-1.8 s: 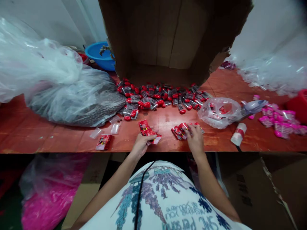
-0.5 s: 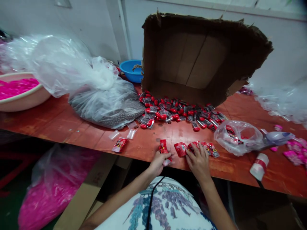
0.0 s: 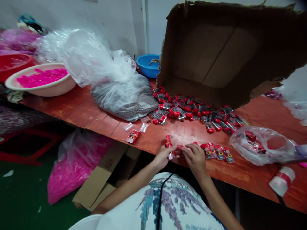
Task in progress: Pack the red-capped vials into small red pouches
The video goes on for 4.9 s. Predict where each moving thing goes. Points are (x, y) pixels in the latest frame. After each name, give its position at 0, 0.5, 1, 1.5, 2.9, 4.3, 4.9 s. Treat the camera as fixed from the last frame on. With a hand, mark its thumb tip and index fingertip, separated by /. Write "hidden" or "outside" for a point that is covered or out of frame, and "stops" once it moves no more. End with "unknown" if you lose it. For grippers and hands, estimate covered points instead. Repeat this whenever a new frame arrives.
stack of red pouches: (168, 142) (148, 136) (152, 137) (161, 134) (170, 134) (163, 144) (170, 137)
red-capped vial: hidden hidden (186, 136) (184, 146) (181, 149) (178, 157) (193, 155)
left hand: (177, 145)/(176, 145) (159, 138)/(156, 136) (162, 139)/(160, 136) (171, 139)/(169, 137) (178, 141)/(176, 137) (173, 151)/(171, 151) (181, 145)/(178, 141)
right hand: (185, 152)/(181, 149) (161, 123)/(159, 118) (182, 137)/(183, 135) (186, 148)/(182, 144) (183, 154)/(182, 144) (179, 163)/(174, 151) (194, 161)/(191, 150)

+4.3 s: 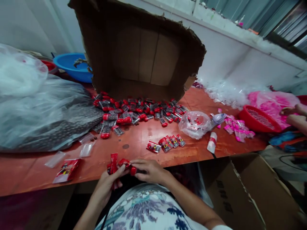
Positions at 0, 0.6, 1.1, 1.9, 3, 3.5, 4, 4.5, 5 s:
stack of red pouches: (113, 164) (119, 152) (125, 151) (124, 151) (129, 149) (131, 148) (134, 149) (139, 151) (147, 143)
red-capped vial: (134, 171) (148, 161) (150, 156) (149, 157) (148, 156) (149, 157) hidden hidden hidden
small red pouch: hidden (137, 153) (139, 155) (138, 154) (140, 152) (140, 152) (144, 154) (151, 155) (154, 151)
left hand: (127, 167)/(126, 167) (134, 156)/(131, 153) (136, 155)/(134, 153) (139, 153)/(135, 152) (145, 158)/(142, 156) (148, 159)/(143, 155) (149, 158)/(145, 155) (153, 159)/(149, 153) (157, 151)/(151, 143)
right hand: (136, 177)/(127, 167) (149, 166)/(145, 156) (150, 160)/(148, 150) (149, 161)/(148, 153) (148, 161)/(149, 153) (150, 162)/(150, 153) (150, 163)/(151, 150) (153, 165)/(154, 154) (164, 147)/(167, 135)

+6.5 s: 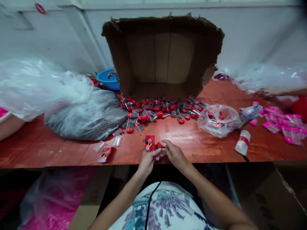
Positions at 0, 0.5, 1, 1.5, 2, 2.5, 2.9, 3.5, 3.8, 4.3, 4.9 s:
stack of red pouches: (151, 144) (131, 148) (134, 144) (139, 142) (137, 141) (137, 140) (137, 140) (136, 140) (139, 139) (141, 140) (144, 142)
red-capped vial: hidden hidden (158, 140) (164, 143) (157, 145) (157, 146) (159, 147) (159, 148) (162, 148) (161, 147) (159, 147)
left hand: (162, 149)/(160, 148) (140, 148)/(137, 146) (143, 146)/(140, 143) (147, 141)/(145, 140) (147, 141)/(145, 140) (149, 143)/(147, 142) (152, 145)/(149, 143) (153, 145)/(148, 143) (155, 146)/(151, 144) (155, 147)/(153, 144) (156, 150)/(154, 146)
right hand: (165, 150)/(161, 142) (147, 122)/(142, 116) (160, 141)/(156, 136) (160, 147)/(160, 142) (155, 150)/(155, 142) (154, 149)/(157, 145) (155, 150)/(155, 145) (157, 151)/(156, 144) (158, 151)/(158, 145) stops

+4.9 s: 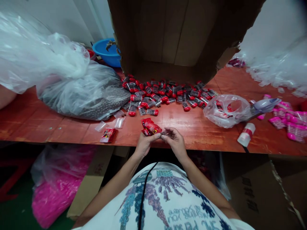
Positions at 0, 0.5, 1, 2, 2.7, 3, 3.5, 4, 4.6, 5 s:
stack of red pouches: (148, 126) (149, 126) (151, 127) (135, 127) (137, 127) (138, 127) (141, 122) (140, 121) (144, 122) (142, 121)
small red pouch: (155, 128) (159, 132) (162, 131) (198, 125) stops
red-capped vial: (152, 112) (152, 112) (152, 112) (152, 112) (159, 123) (160, 126) (158, 129) (158, 129) (162, 129) (162, 131)
left hand: (161, 134)/(158, 131) (163, 134)/(160, 132) (162, 136)/(161, 131) (146, 128)/(144, 127) (143, 125)/(142, 124) (144, 125)/(142, 123) (150, 123)/(148, 121) (152, 124)/(149, 122) (158, 128)/(155, 124) (159, 128)/(155, 125)
right hand: (163, 136)/(164, 130) (162, 139)/(162, 129) (163, 137)/(163, 129) (154, 123)/(149, 121) (166, 125)/(159, 123) (163, 124)/(158, 122) (159, 133)/(158, 130) (159, 133)/(158, 128) (160, 134)/(161, 126) (162, 135)/(162, 127)

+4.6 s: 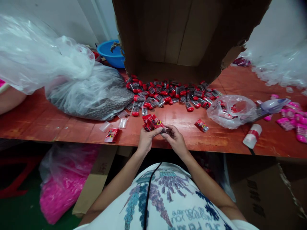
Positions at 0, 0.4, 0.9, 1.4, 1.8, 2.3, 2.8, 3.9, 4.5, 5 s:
stack of red pouches: (148, 122) (146, 122) (152, 124) (156, 128) (161, 131) (159, 133) (138, 133) (119, 133) (123, 130) (124, 127)
small red pouch: (156, 122) (157, 126) (162, 129) (188, 127) stops
left hand: (162, 129)/(159, 125) (162, 129)/(159, 126) (166, 134)/(163, 129) (166, 134)/(164, 128) (170, 141)/(168, 131) (155, 128)/(160, 128) (144, 134)/(144, 131) (121, 133)/(124, 131) (122, 131)/(125, 128) (117, 131)/(125, 127)
right hand: (163, 135)/(164, 127) (165, 136)/(166, 128) (167, 139)/(166, 127) (190, 129)/(190, 124) (160, 131)/(159, 126) (161, 128)/(160, 123) (140, 128)/(141, 130) (123, 118)/(122, 119) (124, 121)/(124, 122) (127, 120)/(127, 120)

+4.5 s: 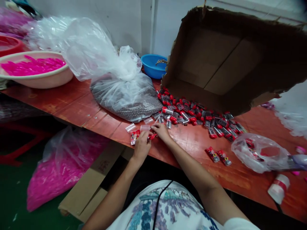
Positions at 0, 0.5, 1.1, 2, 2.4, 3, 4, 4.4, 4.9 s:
stack of red pouches: (151, 136) (149, 133) (158, 135) (165, 143) (165, 143) (164, 143) (150, 139) (159, 141) (162, 143)
red-capped vial: (168, 123) (168, 123) (168, 123) (168, 123) (168, 123) (168, 123) (173, 133) (175, 137) (175, 137)
clear plastic tube: (145, 128) (151, 128) (157, 128) hidden hidden hidden hidden hidden hidden
left hand: (150, 138)/(154, 135) (144, 135)/(150, 133) (154, 135)/(160, 135) (165, 143)/(169, 140) (166, 143)/(169, 140) (164, 143)/(169, 140) (158, 140)/(154, 138) (164, 141)/(162, 139) (171, 143)/(167, 141)
right hand: (151, 127)/(150, 128) (154, 127)/(153, 127) (163, 124)/(163, 127) (187, 124)/(186, 123) (180, 126)/(178, 126) (166, 134)/(163, 131) (169, 132)/(166, 129) (177, 142)/(175, 138) (179, 141)/(177, 136)

